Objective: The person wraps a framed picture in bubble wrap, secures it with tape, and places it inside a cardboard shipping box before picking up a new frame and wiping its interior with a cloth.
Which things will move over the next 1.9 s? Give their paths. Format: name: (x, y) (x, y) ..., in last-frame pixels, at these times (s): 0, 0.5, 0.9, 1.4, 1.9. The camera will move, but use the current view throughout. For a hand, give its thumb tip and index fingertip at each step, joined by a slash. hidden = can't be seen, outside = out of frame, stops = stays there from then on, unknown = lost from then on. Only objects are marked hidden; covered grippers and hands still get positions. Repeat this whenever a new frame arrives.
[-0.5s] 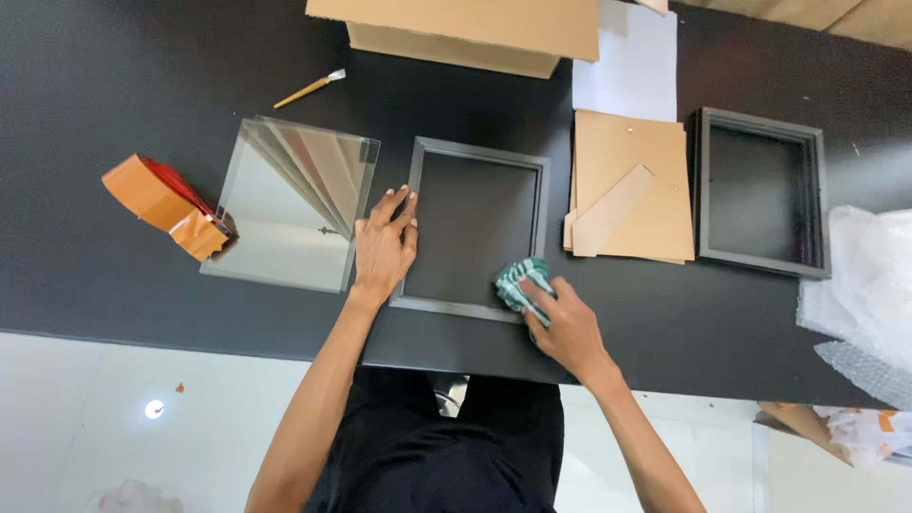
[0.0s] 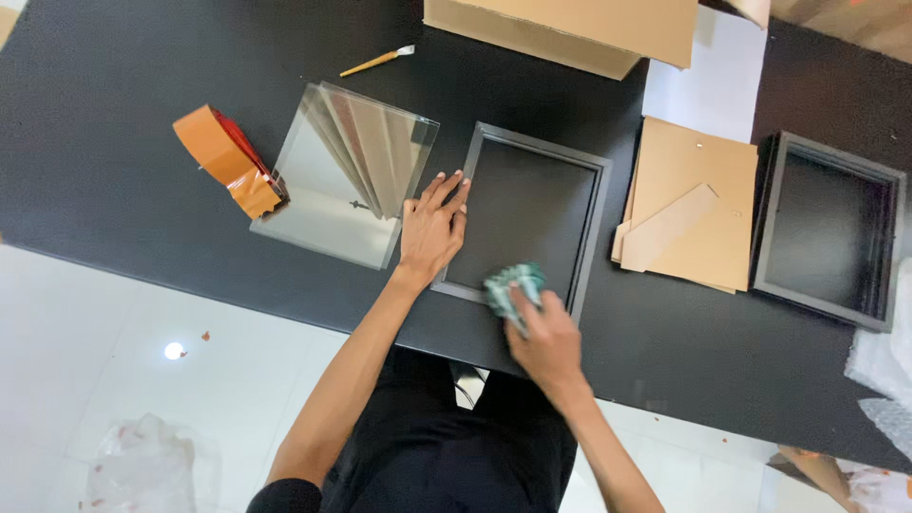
green and white striped cloth: (513, 291) (495, 288) (458, 271) (443, 256) (464, 197)
left hand: (461, 210)/(471, 185) (460, 203)/(472, 183) (410, 256)/(424, 239) (459, 316)/(461, 306) (461, 300)/(473, 281)
right hand: (514, 316)/(514, 292) (498, 312)/(496, 287) (468, 292)/(460, 271) (458, 275)/(439, 256) (480, 216)/(473, 193)

